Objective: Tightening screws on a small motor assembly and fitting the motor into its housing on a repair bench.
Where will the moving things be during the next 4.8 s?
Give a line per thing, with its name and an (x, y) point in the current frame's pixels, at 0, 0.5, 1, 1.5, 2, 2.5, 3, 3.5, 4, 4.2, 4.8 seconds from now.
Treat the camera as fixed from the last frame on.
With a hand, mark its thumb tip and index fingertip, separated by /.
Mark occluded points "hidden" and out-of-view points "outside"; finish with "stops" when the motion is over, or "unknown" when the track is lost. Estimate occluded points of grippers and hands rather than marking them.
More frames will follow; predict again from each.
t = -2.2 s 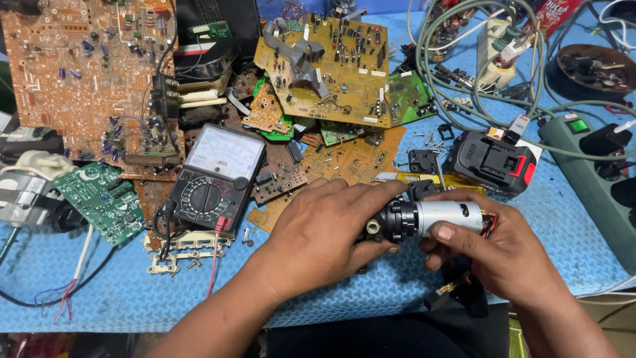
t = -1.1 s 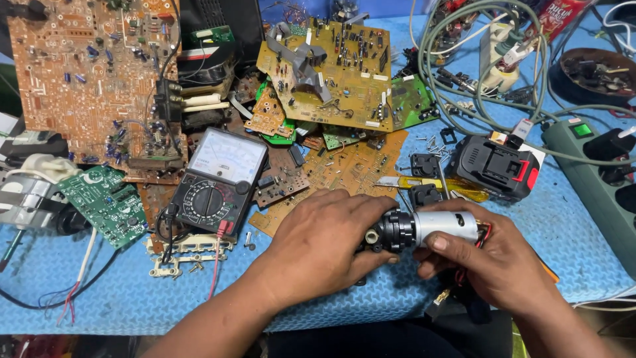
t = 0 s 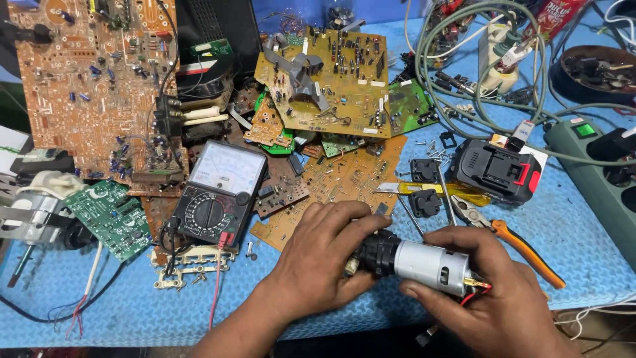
silver motor with black pump housing: (397, 258) (388, 262) (385, 259) (385, 253) (385, 245) (383, 243) (384, 243) (382, 239) (385, 248) (382, 254) (383, 258)
left hand: (375, 275)/(385, 222) (374, 266)/(382, 229) (381, 275)/(380, 228) (378, 272)/(377, 224) (376, 267)/(374, 217) (372, 263)/(370, 215) (386, 263)/(371, 216) (382, 261)/(376, 216) (380, 267)/(372, 219) (374, 268)/(362, 206) (362, 255)/(367, 227)
right hand: (410, 294)/(435, 238) (398, 298)/(422, 250) (394, 291)/(409, 246) (399, 288)/(416, 235) (398, 277)/(417, 228) (395, 269)/(415, 227) (394, 267)/(415, 225) (393, 266)/(405, 222) (393, 277)/(408, 233) (391, 287)/(403, 241) (391, 290)/(403, 248)

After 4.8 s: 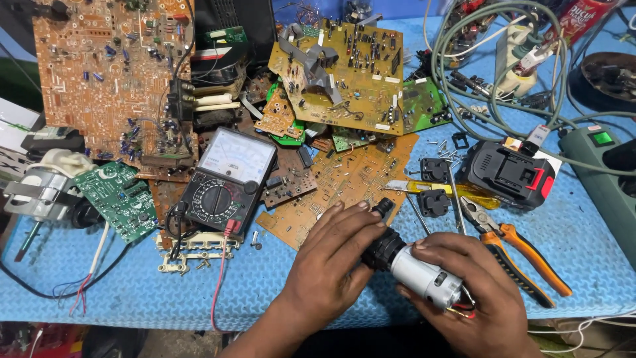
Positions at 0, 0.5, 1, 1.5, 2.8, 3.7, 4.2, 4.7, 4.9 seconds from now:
silver motor with black pump housing: (396, 260) (394, 253) (406, 242) (417, 241) (424, 239) (417, 235) (422, 227) stops
left hand: (374, 255)/(381, 228) (368, 257)/(382, 225) (373, 263)/(392, 216) (391, 265)/(406, 211) (405, 259)/(402, 217) (396, 273)/(396, 218) (413, 265)/(415, 211) (411, 264)/(416, 216) (410, 263)/(417, 217)
right hand: (402, 292)/(417, 251) (402, 288)/(413, 241) (416, 269)/(424, 228) (427, 262)/(451, 225) (432, 256)/(455, 210) (432, 247)/(439, 222) (430, 229)/(451, 208) (432, 234)/(437, 199) (429, 235)/(433, 203)

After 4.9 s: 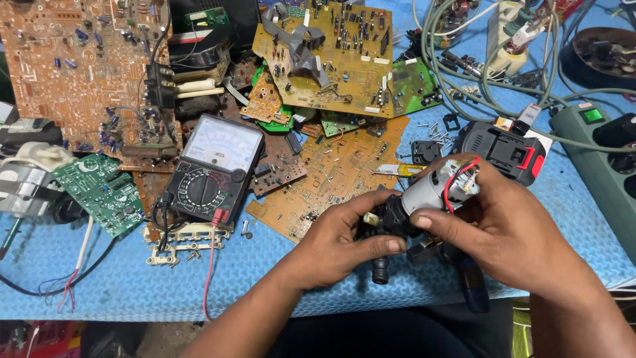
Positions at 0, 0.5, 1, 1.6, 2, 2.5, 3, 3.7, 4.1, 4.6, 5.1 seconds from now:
silver motor with black pump housing: (407, 210) (407, 209) (409, 213) (411, 215) (408, 216) (404, 220) (404, 227) (403, 238) (401, 236) (392, 245) (398, 239)
left hand: (400, 245)/(407, 199) (399, 247)/(407, 203) (402, 251)/(406, 199) (404, 252)/(405, 197) (401, 253)/(404, 200) (397, 258)/(403, 208) (393, 262)/(399, 209) (389, 271)/(405, 219) (388, 270)/(405, 217) (396, 275)/(402, 212) (397, 263)/(393, 220)
right hand: (419, 217)/(423, 184) (421, 222)/(422, 187) (422, 231)/(424, 189) (428, 233)/(431, 177) (418, 231)/(421, 168) (417, 242)/(411, 170) (424, 250)/(410, 164) (433, 264)/(404, 190) (433, 262)/(404, 185) (420, 278)/(407, 210) (420, 274)/(416, 211)

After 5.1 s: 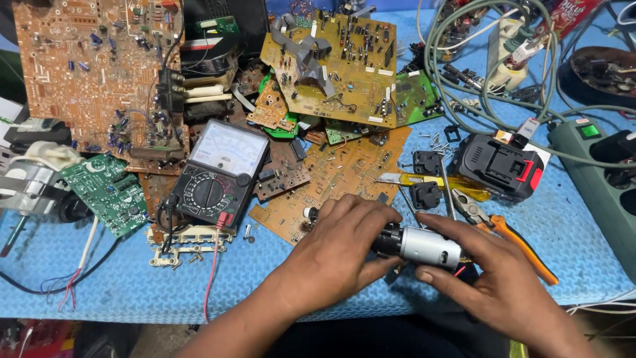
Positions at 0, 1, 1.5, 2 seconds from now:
silver motor with black pump housing: (400, 243) (413, 251) (417, 221) (402, 225)
left hand: (399, 265)/(396, 223) (420, 228)/(504, 234) (399, 242)/(389, 124) (366, 198)/(345, 170)
right hand: (421, 278)/(418, 216) (404, 263)/(408, 221) (411, 254)/(437, 208) (399, 259)/(425, 214)

